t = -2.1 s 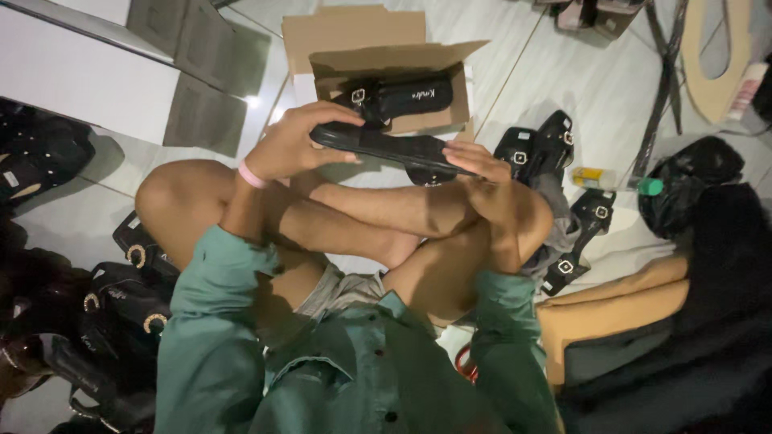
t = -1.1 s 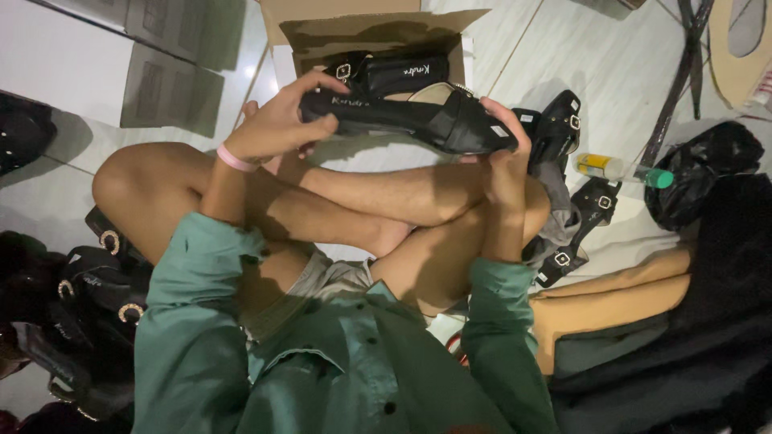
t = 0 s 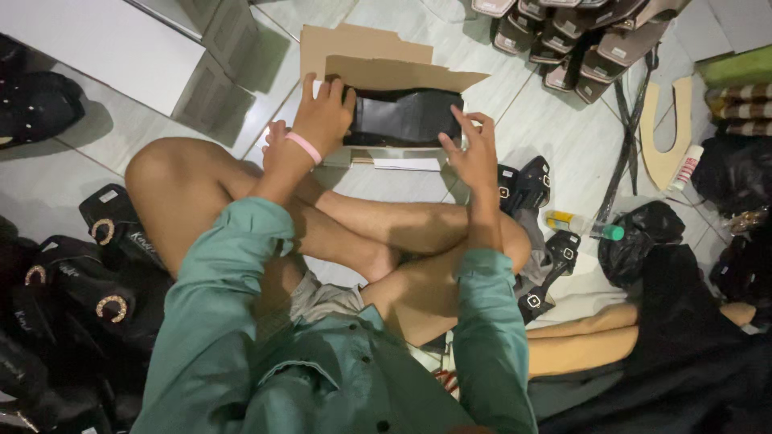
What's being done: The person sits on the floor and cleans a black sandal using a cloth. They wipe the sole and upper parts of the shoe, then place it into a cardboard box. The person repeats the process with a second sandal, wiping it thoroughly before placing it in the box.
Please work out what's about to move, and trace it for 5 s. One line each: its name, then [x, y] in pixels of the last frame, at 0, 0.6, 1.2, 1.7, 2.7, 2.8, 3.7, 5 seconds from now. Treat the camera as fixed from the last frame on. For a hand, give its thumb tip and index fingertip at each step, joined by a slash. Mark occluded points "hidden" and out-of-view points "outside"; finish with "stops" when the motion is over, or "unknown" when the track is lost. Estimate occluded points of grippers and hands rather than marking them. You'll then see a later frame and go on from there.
black buckle sandal: [404, 118] [388, 125] [393, 123] [354, 117] [354, 117] [354, 117] [354, 117] hidden
white cardboard shoebox: [402, 121] [388, 124] [390, 117] [379, 118] [372, 118] [372, 118] [358, 121] [362, 109]
left hand: [341, 128]/[349, 89] [331, 129]/[347, 99] [333, 127]/[339, 107] [313, 113]/[317, 71] [322, 127]/[308, 72] [322, 124]/[307, 69] [318, 126]/[299, 64] [321, 138]/[333, 123]
right hand: [443, 137]/[459, 108] [436, 137]/[443, 114] [435, 124]/[437, 100] [439, 154]/[451, 111] [411, 138]/[436, 105] [409, 138]/[434, 108] [356, 85]/[349, 50] [388, 149]/[370, 116]

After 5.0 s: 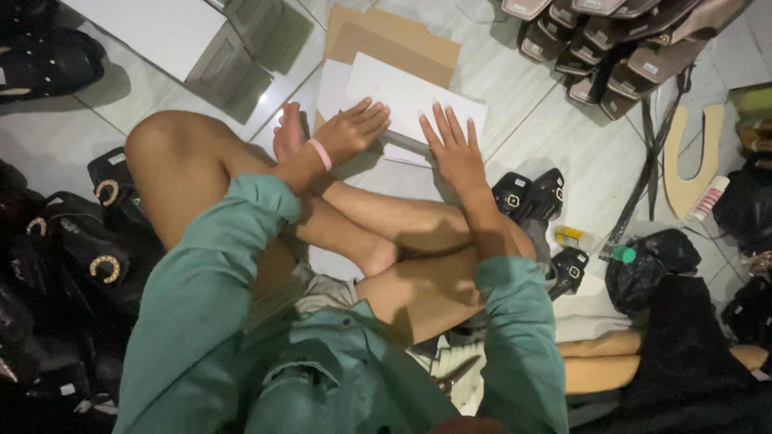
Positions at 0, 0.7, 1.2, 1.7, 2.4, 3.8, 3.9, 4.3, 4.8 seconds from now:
white cardboard shoebox: [414, 108] [341, 99] outside outside outside hidden hidden hidden hidden
white cardboard shoebox: [386, 60] [386, 60] [386, 60] [386, 60] [453, 101] [439, 103] [437, 103] [438, 111] [435, 109]
left hand: [371, 131]/[385, 118] [359, 146]/[309, 124] outside outside [374, 120]/[389, 123] [388, 90]/[407, 70] [396, 88]/[408, 65] [411, 107]/[410, 88] [406, 99]/[399, 80]
right hand: [432, 151]/[422, 116] [361, 155]/[385, 88] [394, 134]/[402, 104] [392, 155]/[392, 130] [411, 173]/[411, 149] [487, 122]/[500, 111] [468, 128]/[474, 116] [481, 124]/[479, 120] [463, 118]/[492, 103]

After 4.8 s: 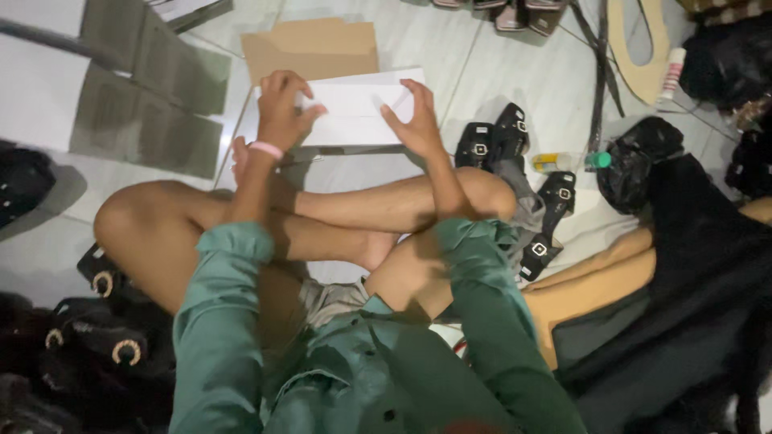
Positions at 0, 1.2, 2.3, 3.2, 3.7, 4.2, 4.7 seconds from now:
white cardboard shoebox: [350, 112] [329, 112] stops
nested pair of black buckle sandals: [509, 133] [495, 136] [540, 78] [388, 184] [389, 185] [400, 179] [401, 172]
left hand: [322, 113]/[306, 99] [273, 98]/[243, 82] [347, 134]/[329, 109] [306, 222]/[308, 192] [311, 218]/[307, 186] [290, 191]/[304, 172] [296, 187]/[340, 198]
right hand: [383, 106]/[404, 80] [468, 172]/[468, 123] [592, 84]/[660, 61] [452, 168]/[470, 112] [457, 170]/[470, 115] [475, 164]/[453, 117] [481, 130]/[442, 122]

